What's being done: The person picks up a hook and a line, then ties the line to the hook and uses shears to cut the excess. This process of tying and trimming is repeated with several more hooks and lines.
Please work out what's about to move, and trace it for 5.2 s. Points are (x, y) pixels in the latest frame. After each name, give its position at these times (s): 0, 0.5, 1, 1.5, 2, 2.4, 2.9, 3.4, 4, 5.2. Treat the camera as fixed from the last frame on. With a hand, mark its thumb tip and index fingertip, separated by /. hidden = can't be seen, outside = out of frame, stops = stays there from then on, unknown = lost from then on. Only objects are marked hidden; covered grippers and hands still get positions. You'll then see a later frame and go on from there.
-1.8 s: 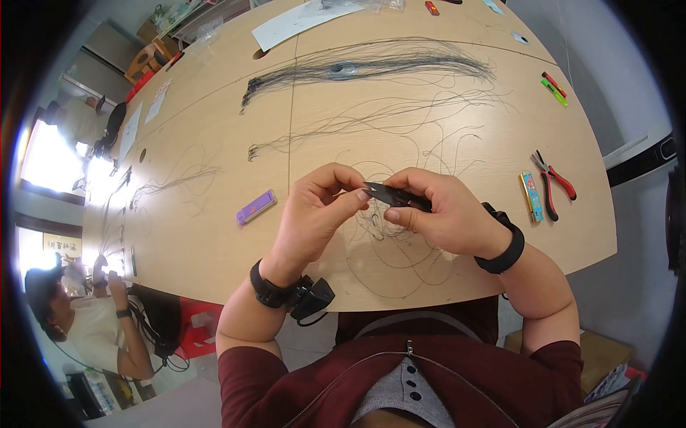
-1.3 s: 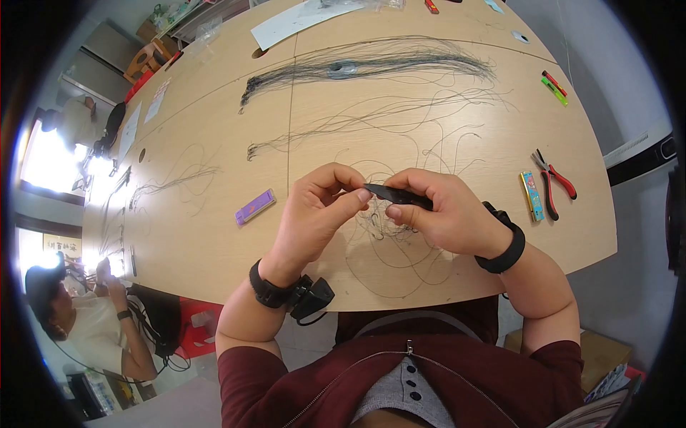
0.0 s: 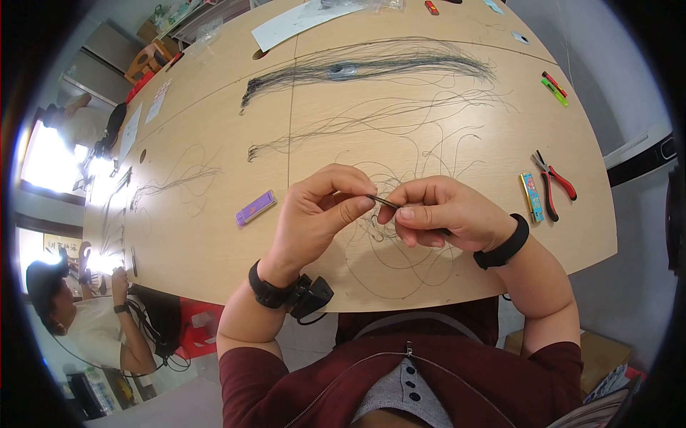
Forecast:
black thread shears: (401, 210) (399, 214) (398, 215) (398, 215) (399, 216) (413, 186) (407, 192) (483, 139) (537, 120) (436, 182)
tangle of hooks and fishing lines: (386, 225) (386, 225) (386, 225) (386, 225) (386, 225) (386, 225) (386, 225) (386, 225) (386, 225) (411, 209)
fishing hook with thin line: (374, 199) (375, 206) (378, 208) (376, 207) (381, 212) (375, 196) (377, 205) (261, 132) (255, 151) hidden
left hand: (367, 206)/(369, 193) (372, 211)/(370, 204) (374, 214)/(371, 206) (370, 212)/(372, 203) (376, 216)/(378, 207) (369, 203)/(372, 188) (369, 204)/(362, 191) (256, 133)/(257, 131) (251, 150)/(247, 152) (371, 226)/(363, 218)
right hand: (400, 213)/(384, 224) (400, 213)/(387, 231) (395, 216)/(387, 230) (395, 216)/(386, 230) (398, 215)/(388, 229) (396, 202)/(384, 197) (387, 214)/(384, 215) (478, 138)/(465, 148) (541, 91)/(529, 80) (435, 204)/(435, 185)

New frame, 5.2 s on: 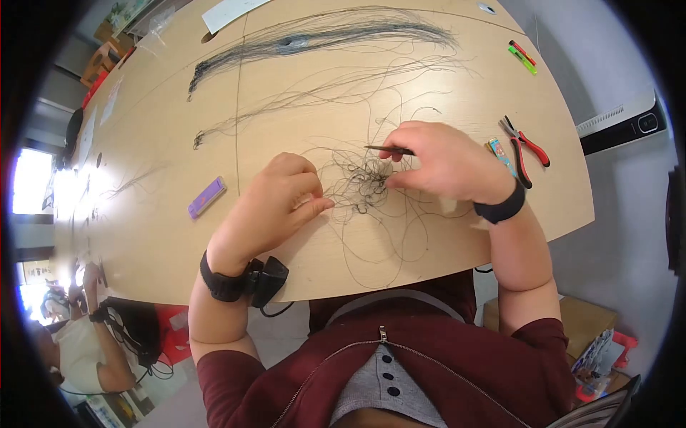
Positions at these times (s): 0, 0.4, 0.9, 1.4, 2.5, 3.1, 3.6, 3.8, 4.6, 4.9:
black thread shears: (396, 151) (393, 132) (372, 148) (381, 139) (376, 164) (374, 167) (374, 166) (374, 161) (370, 153) (373, 152)
tangle of hooks and fishing lines: (368, 182) (357, 171) (338, 179) (334, 165) (337, 202) stops
fishing hook with thin line: hidden hidden (339, 178) (319, 160) (333, 179) (335, 183) (335, 186) (335, 184) stops
left hand: (326, 205)/(317, 196) (322, 179)/(315, 166) (343, 196)/(333, 180) (310, 171)/(309, 162) (323, 183)/(317, 170) (325, 189)/(327, 175) (325, 190)/(326, 178) (326, 188)/(320, 173) (321, 191)/(327, 181) (325, 192)/(324, 178)
right hand: (395, 174)/(395, 154) (372, 162)/(377, 158) (346, 160)/(346, 165) (353, 160)/(354, 161) (346, 190)/(351, 186) (343, 193)/(348, 189) (344, 188)/(348, 190) (343, 187)/(348, 187) (343, 179)/(343, 177) (344, 178)/(346, 176)

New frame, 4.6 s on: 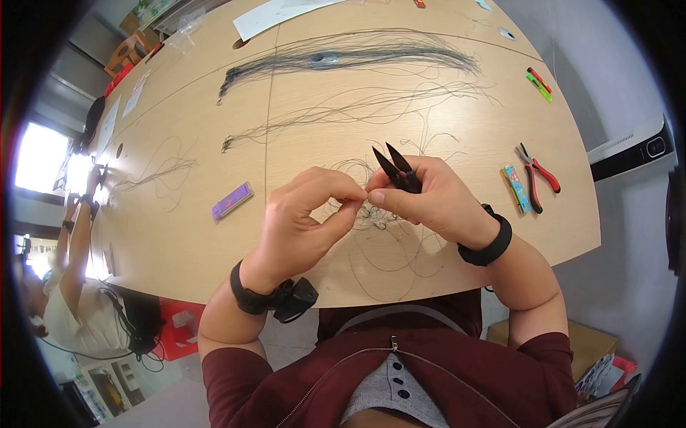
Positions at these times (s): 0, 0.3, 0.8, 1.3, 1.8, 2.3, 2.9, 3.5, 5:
black thread shears: (401, 173) (403, 173) (410, 166) (383, 192) (383, 193) (385, 192) (390, 201) (390, 210) (391, 210)
fishing hook with thin line: (366, 196) (364, 195) (367, 199) (352, 186) (352, 189) (354, 189) (360, 194) (362, 204) (363, 206)
left hand: (352, 205)/(360, 196) (356, 206)/(357, 194) (360, 204)/(358, 196) (346, 191)/(341, 184) (347, 194)/(344, 185) (349, 195)/(344, 183) (354, 204)/(360, 179) (356, 211)/(353, 201) (355, 210)/(357, 202)
right hand: (375, 195)/(374, 194) (376, 195)/(376, 193) (383, 185)/(382, 184) (371, 213)/(362, 193) (373, 211)/(365, 199) (375, 207)/(367, 203) (387, 206)/(370, 219) (388, 216)/(373, 231) (381, 219)/(369, 229)

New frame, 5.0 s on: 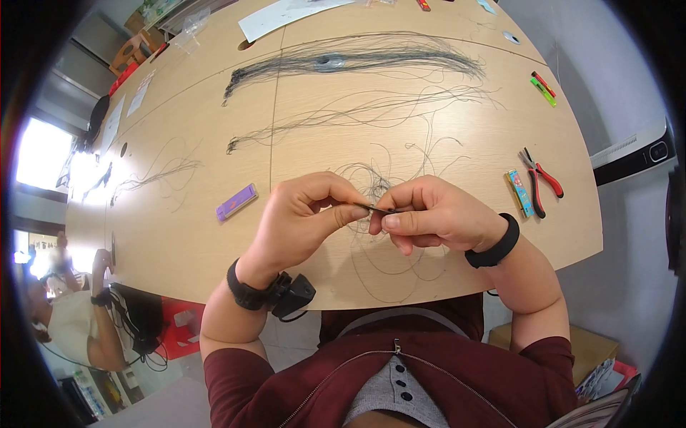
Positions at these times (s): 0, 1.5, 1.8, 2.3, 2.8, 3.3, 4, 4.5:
black thread shears: (396, 213) (406, 170) (486, 128) (527, 116) (467, 127) (419, 178) (417, 185) (415, 180)
tangle of hooks and fishing lines: (373, 219) (373, 219) (373, 219) (373, 219) (373, 219) (389, 204) (376, 203) (377, 203)
fishing hook with thin line: (368, 209) (337, 171) (241, 121) (235, 142) hidden hidden hidden hidden
left hand: (359, 212)/(361, 205) (326, 172)/(322, 163) (238, 121)/(237, 121) (230, 139)/(227, 143) (312, 160)/(312, 155) (368, 218)/(371, 206) (360, 188)/(364, 190) (365, 193)/(367, 193)
right hand: (386, 222)/(373, 232) (399, 181)/(389, 186) (492, 100)/(458, 100) (535, 92)/(518, 82) (449, 135)/(441, 134) (410, 189)/(412, 187) (394, 209)/(398, 195) (394, 205)/(397, 199)

